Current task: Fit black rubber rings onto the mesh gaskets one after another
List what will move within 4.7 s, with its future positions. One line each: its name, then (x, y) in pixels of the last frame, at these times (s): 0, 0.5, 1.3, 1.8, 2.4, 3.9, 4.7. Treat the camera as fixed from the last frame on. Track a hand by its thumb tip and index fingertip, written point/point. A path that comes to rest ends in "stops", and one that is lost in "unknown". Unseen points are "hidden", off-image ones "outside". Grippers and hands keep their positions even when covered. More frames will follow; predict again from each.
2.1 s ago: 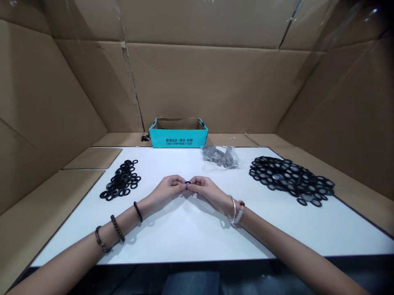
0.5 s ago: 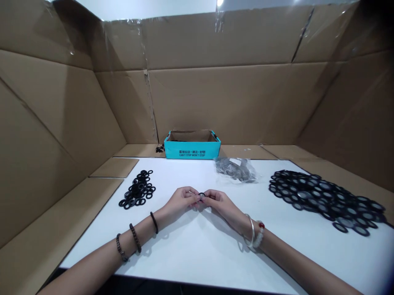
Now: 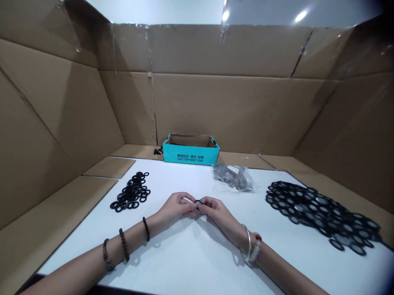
left hand: (201, 203)/(196, 202) (201, 204)/(196, 202) (201, 203)/(198, 204) (200, 203)/(197, 205) (204, 207)/(201, 210) (199, 210)/(199, 211) (205, 207)/(202, 210)
right hand: (197, 203)/(198, 207) (197, 204)/(198, 207) (200, 199)/(201, 204) (201, 201)/(200, 206) (200, 200)/(200, 205) (202, 210)/(203, 215) (202, 211)/(207, 216)

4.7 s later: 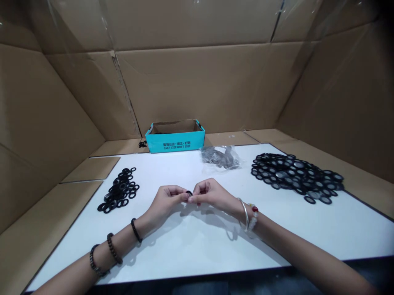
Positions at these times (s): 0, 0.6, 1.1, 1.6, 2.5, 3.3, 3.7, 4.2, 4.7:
right hand: (187, 201)/(194, 203) (186, 198)/(193, 200) (189, 197)/(195, 204) (186, 198)/(193, 204) (185, 198)/(196, 202) (189, 196)/(184, 189) (191, 203)/(182, 189) (191, 202)/(183, 192) (188, 201)/(185, 192)

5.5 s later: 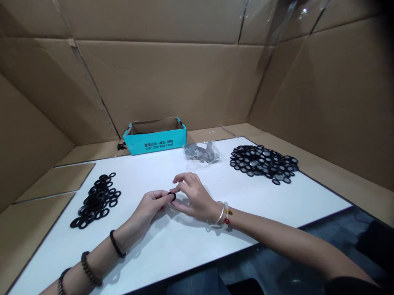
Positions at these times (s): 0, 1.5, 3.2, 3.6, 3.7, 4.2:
black rubber ring with mesh gasket: (172, 197) (173, 200) (250, 151) hidden hidden hidden
black rubber ring: hidden hidden hidden (110, 175) (116, 171) (167, 187)
right hand: (173, 201)/(173, 195) (174, 204)/(175, 197) (248, 151)/(249, 149) (251, 150)/(254, 147) (242, 146)/(244, 145) (204, 159)/(202, 161)

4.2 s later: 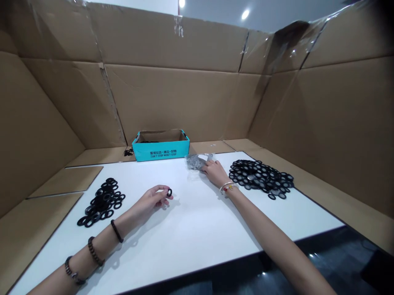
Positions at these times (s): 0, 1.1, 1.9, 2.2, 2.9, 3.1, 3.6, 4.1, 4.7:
black rubber ring: (169, 193) (168, 192) (172, 199) (173, 197) (173, 195) (171, 196) (172, 193) (175, 194) (172, 201)
round metal mesh gasket: hidden (177, 191) (173, 199) (173, 197) (173, 196) (171, 197) (172, 193) (175, 194) (172, 201)
left hand: (168, 190)/(169, 192) (167, 188)/(167, 194) (172, 195)/(172, 200) (174, 196)/(172, 200) (174, 197)/(172, 199) (172, 196)/(170, 197) (168, 195)/(169, 197) (175, 196)/(175, 195) (173, 200)/(173, 206)
right hand: (204, 169)/(203, 171) (178, 190)/(180, 191) (173, 199)/(174, 200) (173, 198)/(175, 201) (174, 196)/(174, 198) (174, 196)/(174, 199) (175, 195)/(174, 197) (175, 193)/(178, 196) (174, 198)/(177, 204)

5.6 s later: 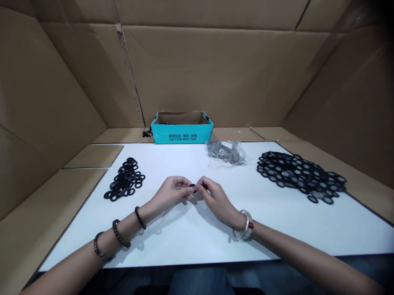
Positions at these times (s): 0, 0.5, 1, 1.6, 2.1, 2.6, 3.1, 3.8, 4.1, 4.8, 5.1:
left hand: (198, 190)/(193, 190) (199, 193)/(196, 196) (198, 191)/(193, 193) (196, 186)/(199, 189) (196, 189)/(198, 190) (198, 189)/(199, 190) (198, 190)/(198, 192) (198, 191)/(198, 191) (197, 190)/(199, 186) (197, 186)/(194, 183) (198, 188)/(194, 178)
right hand: (196, 185)/(199, 193) (198, 192)/(203, 202) (195, 192)/(201, 202) (198, 190)/(199, 182) (201, 189)/(191, 181) (200, 190)/(193, 184) (197, 195)/(196, 185) (197, 192)/(199, 183) (201, 191)/(196, 185) (200, 187)/(207, 191) (203, 185)/(204, 194)

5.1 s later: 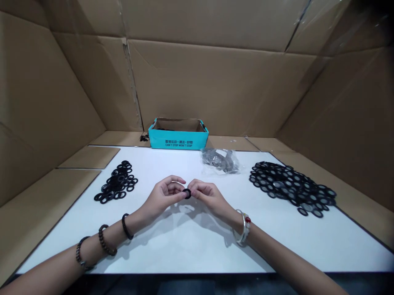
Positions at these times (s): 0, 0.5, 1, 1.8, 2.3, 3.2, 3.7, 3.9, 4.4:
right hand: (191, 192)/(192, 200) (189, 192)/(189, 195) (188, 194)/(189, 196) (189, 197)/(185, 191) (185, 205)/(183, 191) (191, 205)/(184, 192) (187, 200)/(189, 189) (192, 201)/(186, 190) (188, 198)/(190, 193)

